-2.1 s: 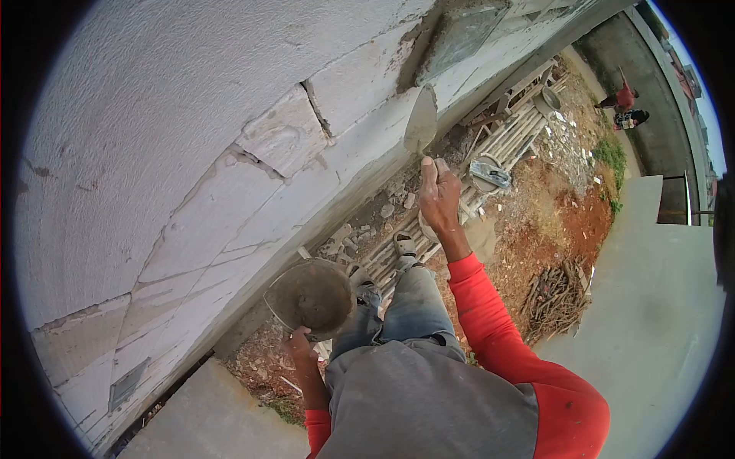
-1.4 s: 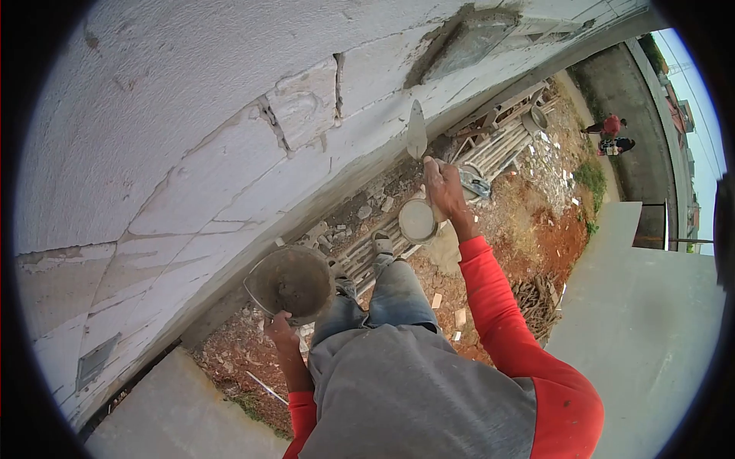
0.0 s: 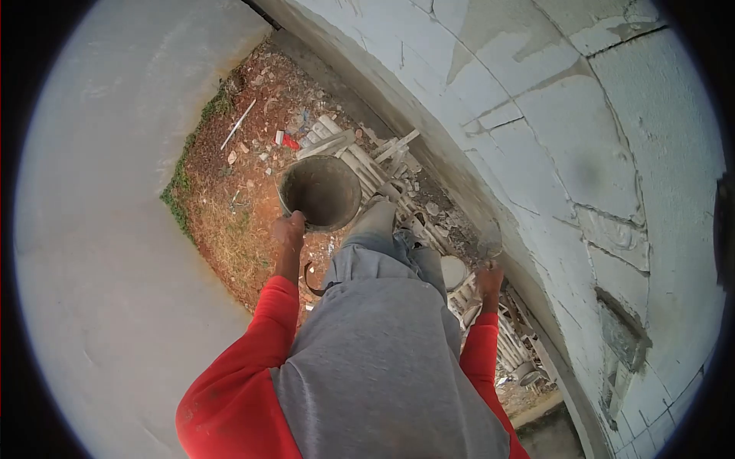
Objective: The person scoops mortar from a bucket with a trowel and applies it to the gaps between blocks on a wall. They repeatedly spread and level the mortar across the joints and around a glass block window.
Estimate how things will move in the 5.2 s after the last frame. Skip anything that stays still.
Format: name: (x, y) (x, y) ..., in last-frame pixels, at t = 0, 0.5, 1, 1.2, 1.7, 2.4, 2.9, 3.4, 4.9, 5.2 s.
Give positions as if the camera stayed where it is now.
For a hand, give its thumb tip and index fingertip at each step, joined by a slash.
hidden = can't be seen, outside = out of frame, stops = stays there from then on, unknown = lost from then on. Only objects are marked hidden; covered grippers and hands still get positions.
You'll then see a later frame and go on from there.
white mortar bucket with wire handle: (320, 193) (296, 271) (303, 218) (304, 175) (297, 121) (279, 111) (304, 124) (302, 116) (296, 95) (309, 99)
steel trowel with wooden handle: (490, 246) (471, 298) (472, 240) (400, 194) (320, 123) (342, 109) (331, 128) (336, 147) (336, 112) (308, 119)
left hand: (298, 219)/(296, 225) (282, 289)/(283, 294) (283, 235)/(284, 238) (276, 188)/(279, 194) (272, 127)/(280, 123) (277, 119)/(281, 117) (300, 138)/(301, 142) (299, 132)/(298, 137) (273, 111)/(270, 118) (280, 117)/(279, 125)
right hand: (481, 264)/(481, 267) (467, 306)/(471, 311) (464, 262)/(469, 260) (405, 226)/(416, 212) (348, 153)/(348, 128) (348, 124)/(357, 116) (344, 135)/(348, 128) (344, 157)/(348, 150) (349, 122)/(363, 131) (318, 146)/(332, 146)

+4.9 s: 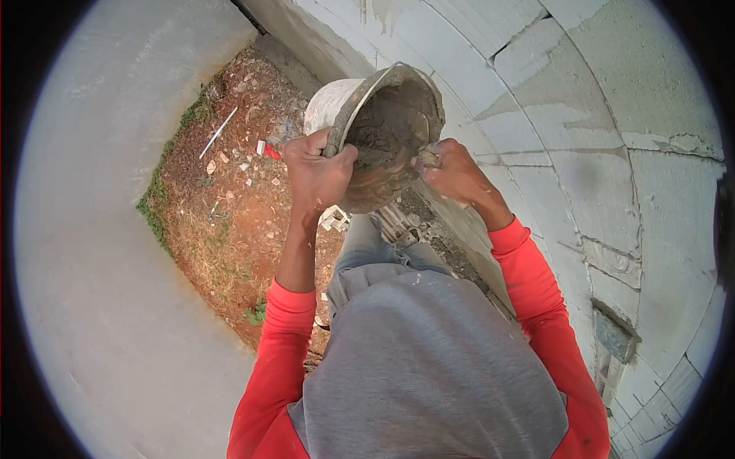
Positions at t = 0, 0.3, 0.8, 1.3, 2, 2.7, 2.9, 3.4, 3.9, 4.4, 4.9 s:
white mortar bucket with wire handle: (374, 135) (381, 139) (377, 147) (399, 137) (290, 200) (280, 274) (284, 274) (286, 264) (287, 269) (291, 276) (292, 248)
steel trowel with wooden handle: (400, 153) (377, 160) (421, 138) (431, 138) outside outside outside outside outside (373, 41) (477, 49)
left hand: (344, 148)/(341, 157) (344, 153)/(345, 164) (362, 156)/(364, 156) (367, 145)/(368, 151) (272, 222)/(275, 223) (271, 295)/(272, 296) (277, 295)/(280, 296) (279, 285)/(282, 286) (285, 292)/(286, 292) (289, 298)/(296, 301) (287, 267)/(290, 270)
right hand: (416, 166)/(426, 175) (392, 192)/(400, 190) (439, 191)/(448, 180) (455, 188)/(463, 177) (369, 20)/(378, 2) (347, 4)/outside (352, 7)/outside (364, 22)/(378, 4) (355, 16)/(370, 18) (376, 76)/(388, 70) (479, 102)/(489, 82)

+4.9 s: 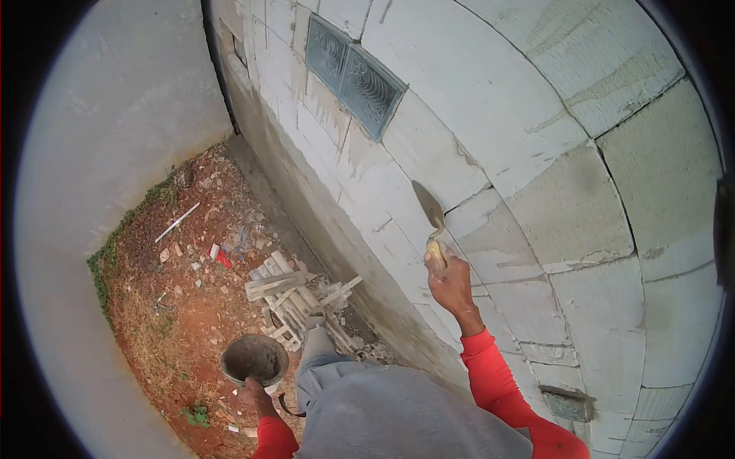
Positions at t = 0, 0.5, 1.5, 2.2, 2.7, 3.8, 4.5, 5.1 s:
white mortar bucket with wire handle: (254, 364) (261, 364) (244, 371) (228, 350) (248, 358) hidden (253, 367) (279, 406)
steel trowel with wooden handle: (432, 215) outside hidden outside outside (430, 51) (448, 149) (396, 17)
left hand: (249, 380)/(250, 383) (257, 381)/(257, 381) (252, 378)/(253, 382) (247, 357)/(248, 361) (250, 351)/(252, 356) unknown
right hand: (430, 259)/(439, 241) (448, 48)/(450, 53) outside outside outside (427, 118)/(442, 99) (426, 154)/(436, 133) (401, 64)/(408, 63)

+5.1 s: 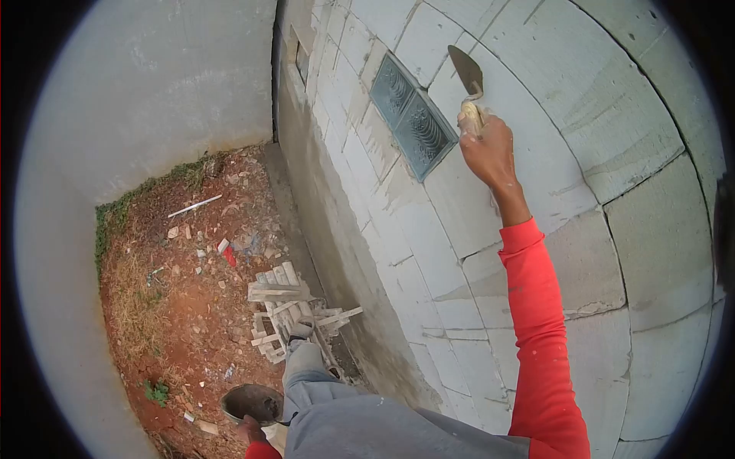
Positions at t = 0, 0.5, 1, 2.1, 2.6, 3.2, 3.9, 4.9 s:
white mortar bucket with wire handle: (254, 405) (241, 366) (243, 360) (226, 368) (231, 370) (229, 353) (231, 371) (225, 364)
steel trowel with wooden handle: (470, 80) (388, 33) (385, 44) (346, 53) (361, 50) (363, 43) (366, 57) (359, 79)
left hand: (246, 415)/(247, 422) (237, 383)/(244, 390) (237, 373)/(241, 383) (222, 387)/(223, 394) (225, 395)/(227, 401) (225, 371)/(228, 378) (223, 381)/(224, 387) (218, 382)/(217, 386)
right hand: (465, 120)/(469, 120) (385, 44)/(399, 45) (381, 59)/(395, 64) (342, 81)/(353, 76) (355, 80)/(365, 77) (357, 72)/(368, 73) (358, 84)/(368, 83) (357, 98)/(367, 95)

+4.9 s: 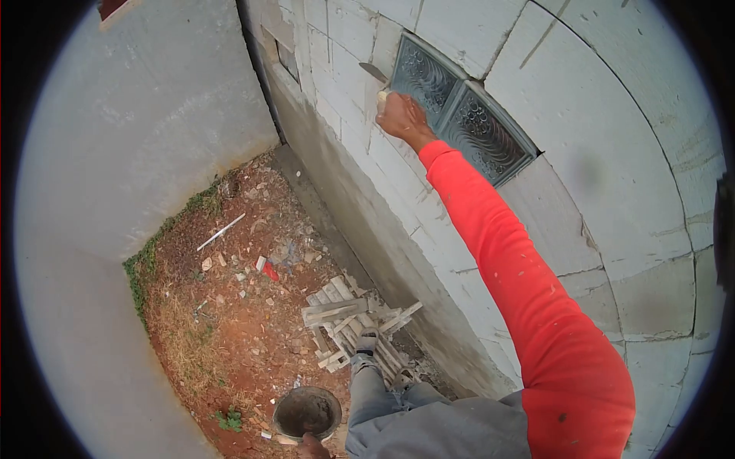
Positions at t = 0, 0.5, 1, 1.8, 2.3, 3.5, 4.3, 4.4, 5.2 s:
white mortar bucket with wire handle: (307, 415) (309, 414) (303, 394) (419, 334) (467, 352) (451, 367) (467, 375) (467, 380) (455, 397)
steel trowel with wooden handle: (378, 77) (373, 71) (378, 186) (407, 360) (475, 351) (442, 377) (500, 391) (497, 404) (446, 438)
left hand: (306, 436)/(304, 438) (307, 431)/(309, 434) (298, 409)/(301, 411) (392, 346)/(394, 347) (449, 360)/(445, 361) (430, 375)/(431, 383) (455, 375)/(454, 372) (456, 379)/(453, 376) (455, 392)/(455, 384)
right hand: (383, 104)/(394, 95) (380, 108)/(391, 96) (381, 226)/(385, 221) (427, 378)/(431, 368) (488, 358)/(490, 356) (454, 395)/(457, 391) (489, 417)/(488, 416) (485, 425)/(481, 427) (440, 440)/(435, 443)

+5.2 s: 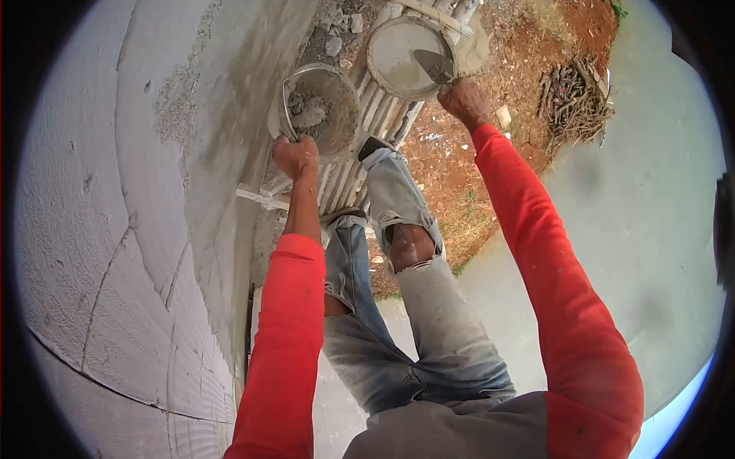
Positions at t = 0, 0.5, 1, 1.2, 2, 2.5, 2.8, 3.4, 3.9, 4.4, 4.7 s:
white mortar bucket with wire handle: (317, 112) (322, 80) (317, 99) (314, 127) (261, 356) (273, 429) (285, 444) (289, 448) outside outside outside
steel trowel with wooden handle: (434, 68) (408, 66) (394, 74) (325, 121) (282, 363) (256, 437) (301, 421) (300, 444) (270, 446) outside outside
left hand: (301, 137)/(288, 138) (310, 96)/(297, 99) (294, 125)/(285, 126) (293, 165)/(289, 161) (274, 393)/(264, 378) (288, 441)/(272, 430) (309, 453)/(296, 446) (312, 457)/(303, 447) outside outside outside
right hand: (441, 92)/(453, 91) (423, 80)/(418, 86) (419, 109)/(422, 105) (379, 142)/(385, 133) (334, 370)/(328, 357) (287, 444)/(264, 438) (334, 432)/(348, 424) (335, 449)/(328, 453) outside/(318, 455) outside outside

